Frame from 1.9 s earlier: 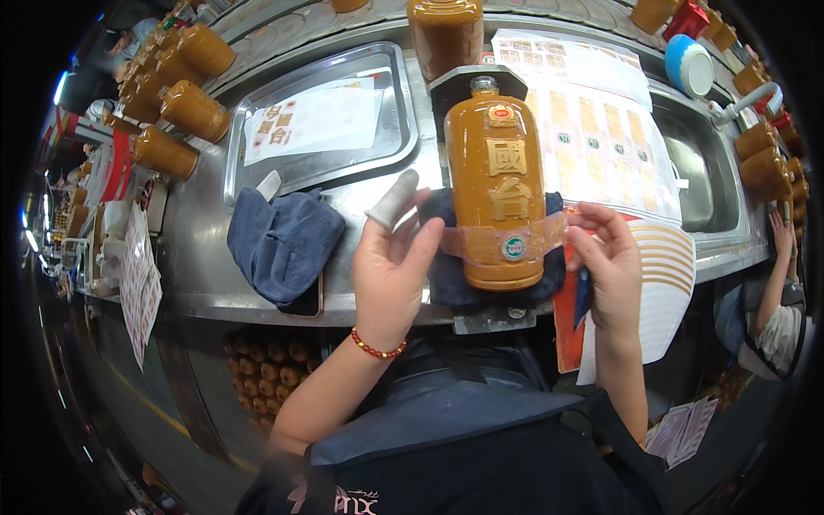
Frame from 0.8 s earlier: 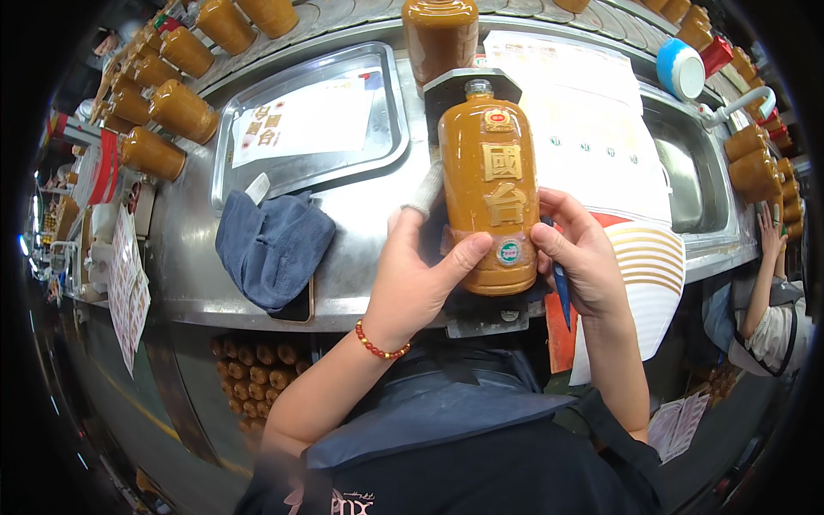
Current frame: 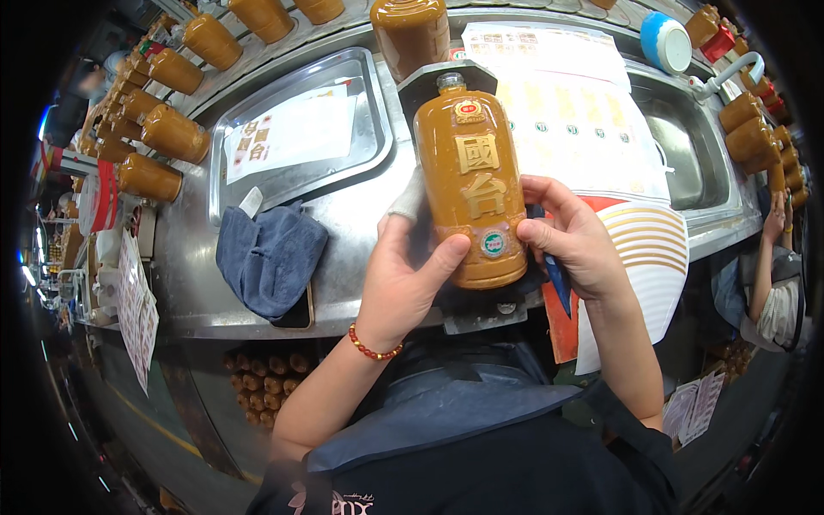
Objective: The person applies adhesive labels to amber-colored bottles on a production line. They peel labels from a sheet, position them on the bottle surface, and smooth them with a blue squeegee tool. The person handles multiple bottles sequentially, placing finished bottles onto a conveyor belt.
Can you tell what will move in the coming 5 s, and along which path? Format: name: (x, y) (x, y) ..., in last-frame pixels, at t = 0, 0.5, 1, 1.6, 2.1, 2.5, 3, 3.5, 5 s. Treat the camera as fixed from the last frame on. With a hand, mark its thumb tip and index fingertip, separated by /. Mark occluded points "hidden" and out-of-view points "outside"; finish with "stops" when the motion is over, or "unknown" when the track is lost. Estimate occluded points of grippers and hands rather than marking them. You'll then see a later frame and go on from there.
blue squeegee: (558, 281) (561, 288) (549, 290) (551, 293) (562, 274) (525, 233) (542, 246) (550, 232) (568, 251)
translucent label strip with green seal: (493, 242) (477, 245) (466, 242) (471, 240) (477, 238) (461, 235) (471, 247) (476, 247) (507, 243)
left hand: (466, 237)/(428, 178) (508, 287)/(438, 163) (483, 248)/(443, 196) (476, 246)/(435, 178) (477, 244)/(436, 178) (474, 243)/(436, 174) (487, 297)/(430, 173) (490, 287)/(440, 182) (496, 281)/(450, 197)
right hand: (515, 226)/(508, 184) (520, 228)/(514, 185) (507, 235)/(513, 179) (509, 235)/(512, 179) (551, 194)/(521, 184) (537, 221)/(534, 185) (543, 238)/(541, 215) (568, 207)/(561, 189) (568, 247)/(565, 215)

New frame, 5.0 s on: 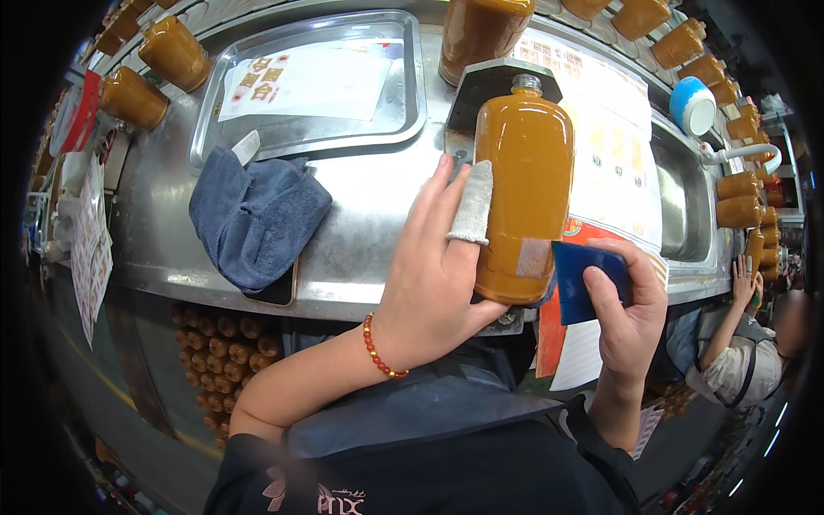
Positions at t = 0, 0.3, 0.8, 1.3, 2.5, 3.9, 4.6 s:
blue squeegee: (587, 279) (571, 289) (622, 282) (562, 291) (613, 226) (561, 275) (548, 293)
left hand: (504, 291)/(487, 198) (527, 310)/(497, 199) (520, 265)/(481, 172) (519, 305)/(475, 228) (509, 307)/(477, 216) (493, 299)/(493, 203) (487, 299)/(482, 173)
right hand: (589, 276)/(592, 246) (564, 283)/(563, 255) (630, 269)/(627, 241) (561, 308)/(569, 282) (593, 268)/(583, 237) (585, 274)/(580, 253) (566, 323)/(560, 286)

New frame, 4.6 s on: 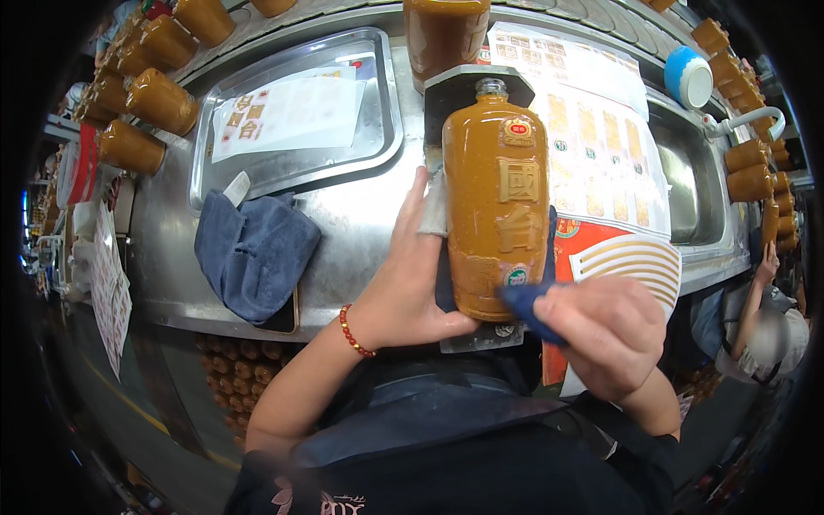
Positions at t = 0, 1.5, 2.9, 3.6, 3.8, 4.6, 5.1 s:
amber bottle with gold characters: (496, 206) (487, 203) (495, 207) (487, 206) (489, 206) (503, 205) (511, 192)
blue squeegee: (534, 309) (552, 307) (548, 292) (568, 290) (519, 342) (535, 345) (515, 305)
translucent label strip with green seal: (512, 277) (502, 278) (509, 280) (507, 276) (507, 277) (531, 273) (530, 259)
left hand: (483, 313)/(461, 187) (507, 286)/(460, 194) (516, 321)/(463, 171) (502, 320)/(448, 170) (502, 317)/(452, 171) (516, 288)/(479, 174) (504, 292)/(486, 223)
right hand: (558, 337)/(545, 302) (556, 317)/(563, 293) (561, 325)/(541, 289) (563, 301)/(562, 271) (535, 343)/(533, 324) (545, 361)/(530, 329) (543, 336)/(507, 303)

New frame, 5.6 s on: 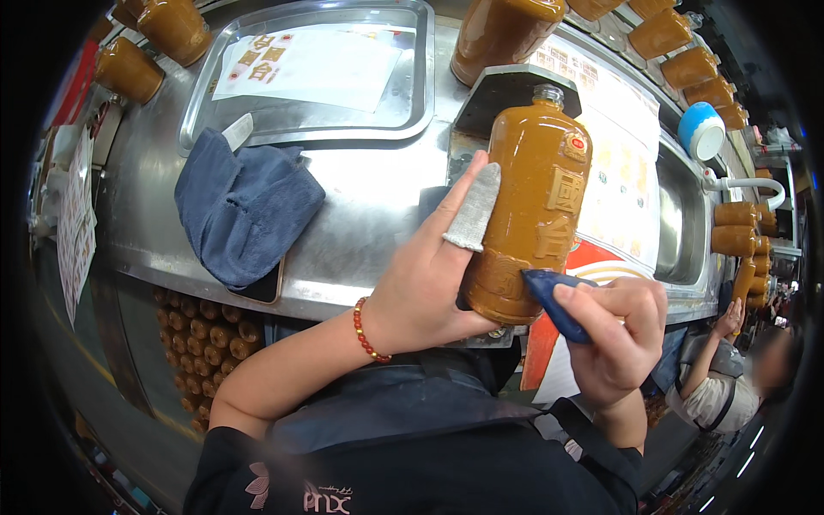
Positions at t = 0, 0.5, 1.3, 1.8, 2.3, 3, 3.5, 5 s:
amber bottle with gold characters: (533, 207) (528, 207) (519, 210) (493, 205) (483, 200) (479, 196) (508, 204) (536, 200)
blue squeegee: (556, 300) (540, 316) (555, 308) (554, 284) (573, 285) (575, 265) (610, 249) (527, 324)
translucent label strip with green seal: (511, 277) (526, 280) (518, 285) (478, 283) (451, 272) (449, 264) (499, 270) (543, 275)
left hand: (512, 310)/(512, 182) (506, 315)/(504, 168) (499, 314)/(496, 169) (471, 317)/(455, 185) (466, 304)/(484, 201) (461, 299)/(483, 198) (471, 300)/(474, 189) (505, 298)/(519, 219)
right hand: (558, 325)/(543, 302) (557, 340)/(549, 302) (558, 337)/(558, 302) (552, 285)/(562, 269) (571, 276)/(573, 265) (571, 262)/(574, 244) (590, 259)/(599, 238) (546, 345)/(530, 314)

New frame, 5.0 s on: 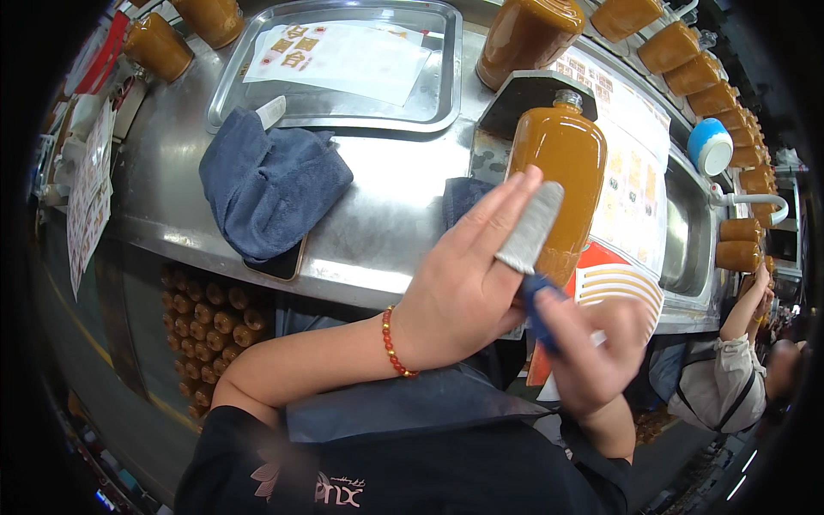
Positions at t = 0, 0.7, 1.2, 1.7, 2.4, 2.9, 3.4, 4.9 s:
amber bottle with gold characters: (554, 193) (559, 196) (555, 198) (542, 201) (529, 195) (531, 197) (528, 198) (543, 201)
blue squeegee: (541, 310) (523, 296) (546, 316) (566, 325) (573, 298) (546, 338) (547, 339) (587, 301)
translucent label strip with green seal: (558, 264) (551, 258) (535, 259) (541, 265) (525, 256) (524, 259) (527, 262) (552, 260)
left hand: (520, 287)/(538, 209) (526, 291)/(521, 210) (512, 298)/(496, 233) (533, 241)/(497, 147) (523, 219)/(510, 167) (512, 278)/(491, 173) (509, 280)/(480, 179) (516, 280)/(497, 200)
right hand: (557, 333)/(546, 298) (560, 313)/(541, 278) (561, 336)/(549, 304) (554, 322)/(569, 308) (598, 277)/(586, 262) (534, 279)/(543, 295) (531, 284)/(544, 294) (583, 303)/(602, 262)

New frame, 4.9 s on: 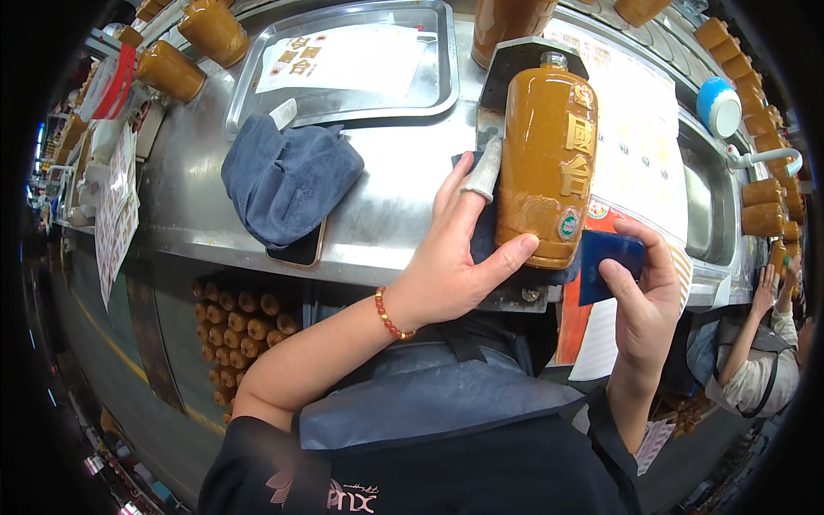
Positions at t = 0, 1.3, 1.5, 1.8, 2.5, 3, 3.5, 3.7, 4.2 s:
blue squeegee: (608, 264) (632, 266) (628, 265) (623, 262) stops
left hand: (529, 246)/(504, 170) (526, 243)/(502, 154) (534, 268)/(505, 173) (532, 263)/(498, 158) (533, 256)/(503, 163) (535, 256)/(511, 184) (539, 257)/(512, 187) (541, 255)/(510, 179) (535, 257)/(510, 180)
right hand: (603, 266)/(618, 222) (628, 267)/(645, 241) (617, 266)/(635, 244) (614, 263)/(633, 235) (610, 260)/(629, 232) unknown

